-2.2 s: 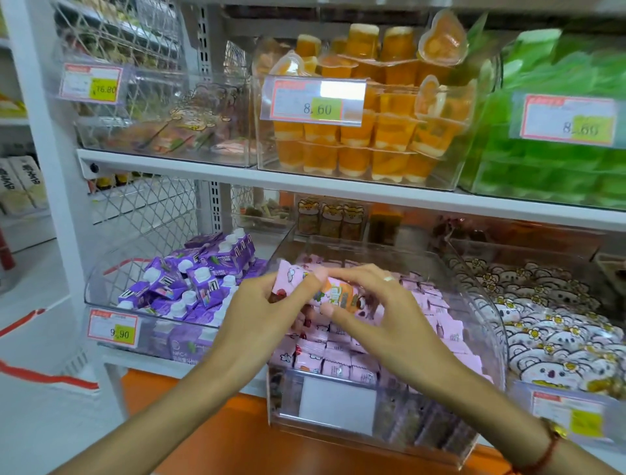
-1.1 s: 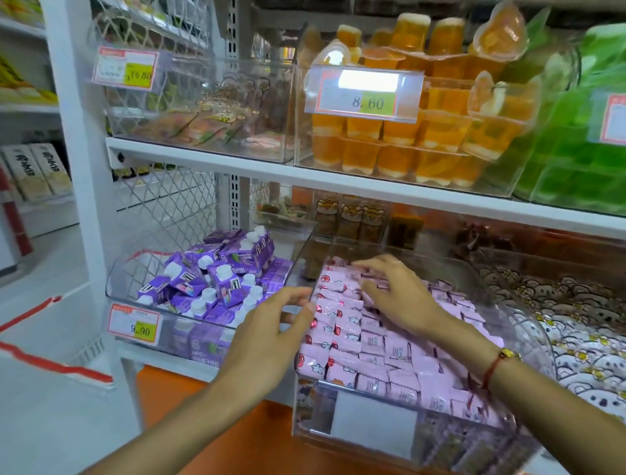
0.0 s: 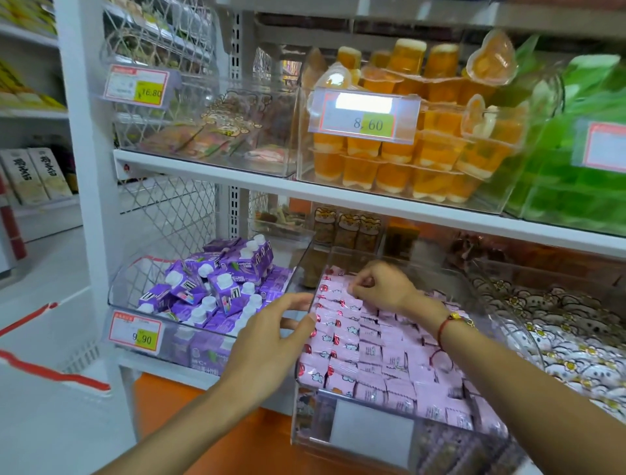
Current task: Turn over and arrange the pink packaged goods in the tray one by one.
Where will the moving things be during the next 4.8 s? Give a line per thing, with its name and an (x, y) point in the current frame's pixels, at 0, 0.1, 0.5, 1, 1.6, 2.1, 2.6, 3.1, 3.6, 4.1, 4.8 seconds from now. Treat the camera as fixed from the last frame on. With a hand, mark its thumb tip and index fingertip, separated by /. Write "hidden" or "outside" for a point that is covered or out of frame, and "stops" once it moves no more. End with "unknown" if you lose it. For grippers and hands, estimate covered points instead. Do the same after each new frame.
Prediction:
pink snack packet: (347, 287) (350, 284) (376, 285) (365, 305) (346, 265) (348, 275) (350, 289) hidden hidden hidden hidden
pink snack packet: hidden hidden hidden hidden hidden hidden hidden (355, 283) (355, 265) (349, 274) (365, 279)
left hand: (318, 312)/(324, 301) (319, 311)/(325, 300) (356, 321)/(338, 260) (330, 275)/(355, 311) (329, 271)/(323, 245) (345, 272)/(360, 247) (348, 284)/(361, 293) (355, 280)/(357, 273) (359, 240)/(360, 240) (310, 255)/(325, 258) (340, 270)/(331, 260)
right hand: (348, 289)/(349, 297) (352, 274)/(349, 278) (417, 267)/(404, 268) (394, 290)/(379, 281) (381, 302)/(387, 279) (373, 315)/(368, 296) (371, 315)/(366, 298) (362, 308)/(359, 290) (359, 310)/(357, 290) (359, 304)/(374, 252) (406, 267)/(383, 271)

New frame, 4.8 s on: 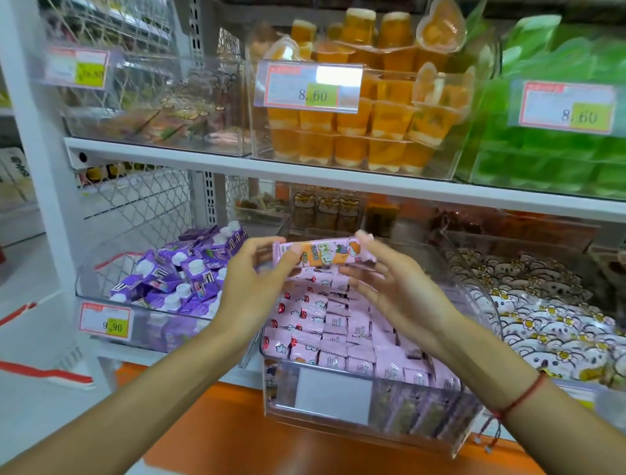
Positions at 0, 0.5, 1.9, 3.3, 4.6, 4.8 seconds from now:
pink snack packet: (324, 253) (350, 240) hidden hidden hidden hidden
pink snack packet: hidden hidden (331, 257) (321, 262) (328, 240) (325, 242)
left hand: (298, 244)/(291, 236) (279, 282)/(286, 267) (280, 278)/(289, 274) (308, 281)/(318, 250) (283, 281)/(289, 266) (282, 283)/(289, 269)
right hand: (361, 237)/(343, 244) (355, 236)/(371, 225) (332, 250)/(328, 250) (355, 251)/(339, 253) (327, 244)/(332, 230) (324, 244)/(329, 232)

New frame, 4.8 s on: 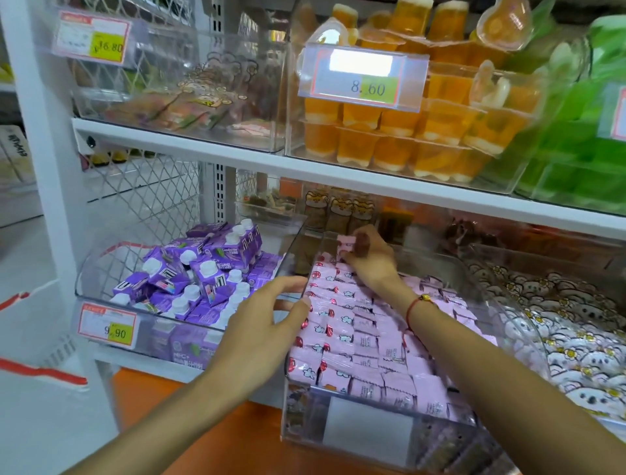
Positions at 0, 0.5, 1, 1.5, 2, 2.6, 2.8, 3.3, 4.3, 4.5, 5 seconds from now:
pink snack packet: (345, 249) (346, 264) hidden hidden hidden hidden hidden hidden hidden hidden hidden
pink snack packet: hidden hidden (370, 385) (374, 383) (376, 367) (376, 370) (400, 349) (414, 318) (374, 376) (371, 383) (372, 392)
left hand: (309, 296)/(319, 282) (310, 297)/(317, 281) (383, 383)/(390, 361) (391, 363)/(386, 356) (384, 317)/(385, 315) (353, 380)/(353, 371) (345, 370)/(353, 363) (414, 340)/(418, 304) (386, 380)/(391, 351) (375, 384)/(382, 363) (369, 382)/(381, 356)
right hand: (344, 251)/(350, 238) (362, 261)/(351, 259) (410, 387)/(386, 364) (399, 392)/(398, 384) (394, 398)/(394, 370) (362, 387)/(384, 366) (389, 341)/(405, 324) (453, 293)/(421, 295) (389, 388)/(377, 372) (387, 392)/(377, 371) (360, 355)/(360, 346)

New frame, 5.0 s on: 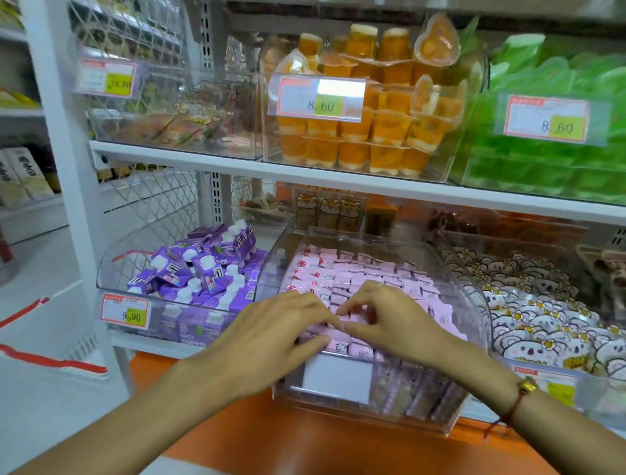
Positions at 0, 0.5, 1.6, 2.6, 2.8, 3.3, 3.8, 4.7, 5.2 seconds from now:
pink snack packet: (341, 320) (343, 303) (396, 254) (338, 318) (339, 322) (341, 329) hidden hidden hidden
pink snack packet: hidden hidden hidden hidden hidden (338, 312) (374, 256) (376, 252) (350, 280)
left hand: (334, 334)/(346, 316) (339, 338)/(347, 324) (339, 308)/(333, 289) (333, 328)/(329, 319) (333, 327)/(340, 305) (340, 321)/(347, 311) (344, 322)/(345, 303) (330, 275)/(328, 268) (337, 318)/(339, 314)
right hand: (332, 320)/(334, 314) (343, 280)/(347, 288) (372, 276)/(384, 259) (334, 316)/(338, 301) (344, 321)/(333, 322) (334, 315)/(337, 305) (412, 229)/(402, 235) (367, 267)/(379, 246) (339, 281)/(361, 246)

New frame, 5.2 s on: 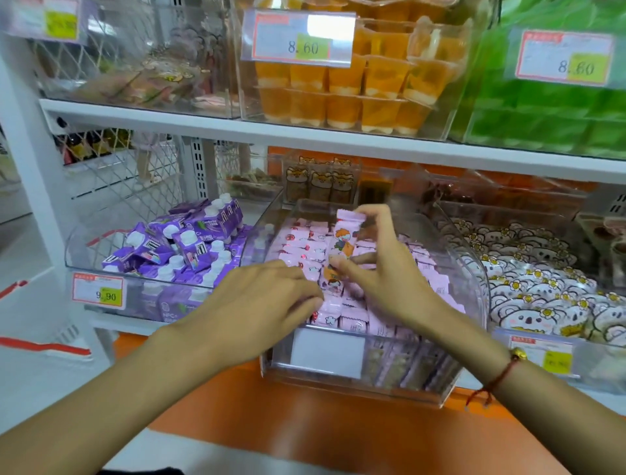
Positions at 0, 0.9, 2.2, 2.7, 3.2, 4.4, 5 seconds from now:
pink snack packet: hidden (331, 271) (334, 266) (370, 226) (332, 271) hidden hidden
left hand: (327, 292)/(329, 289) (332, 291)/(337, 274) (321, 231)/(322, 259) (334, 283)/(343, 268) (330, 286)/(332, 284) (328, 196)/(330, 199) (311, 200)/(312, 181)
right hand: (329, 253)/(352, 214) (325, 271)/(330, 270) (330, 275)/(327, 231) (369, 223)/(401, 203) (333, 269)/(329, 260) (333, 281)/(317, 267) (349, 224)/(342, 217)

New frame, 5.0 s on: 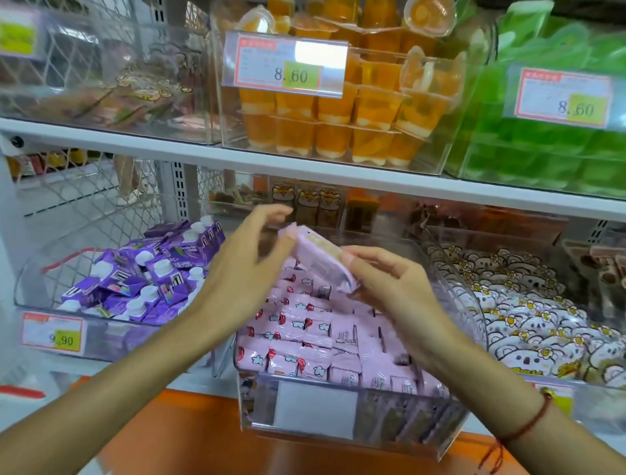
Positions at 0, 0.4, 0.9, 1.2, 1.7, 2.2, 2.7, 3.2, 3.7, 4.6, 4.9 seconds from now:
pink snack packet: (321, 258) (331, 274) (366, 262) (336, 276) (322, 289) hidden hidden hidden hidden hidden hidden
pink snack packet: hidden hidden hidden hidden hidden (318, 282) (323, 260) (311, 257) (343, 268) (339, 262) (322, 280)
left hand: (298, 234)/(299, 213) (332, 279)/(335, 259) (314, 300)/(321, 297) (309, 301)/(315, 301) (305, 285)/(321, 274) (328, 284)/(329, 276) (328, 226)/(324, 229) (277, 222)/(279, 226) (334, 263)/(335, 244) (311, 287)/(320, 282) (303, 275)/(327, 247)
right hand: (339, 261)/(332, 253) (371, 233)/(336, 255) (376, 257)/(395, 249) (335, 271)/(341, 256) (337, 294)/(322, 283) (327, 300)/(317, 285) (328, 305)/(316, 293) (353, 255)/(363, 238) (358, 250)/(350, 264) (333, 259)/(346, 238) (320, 285)/(317, 269)

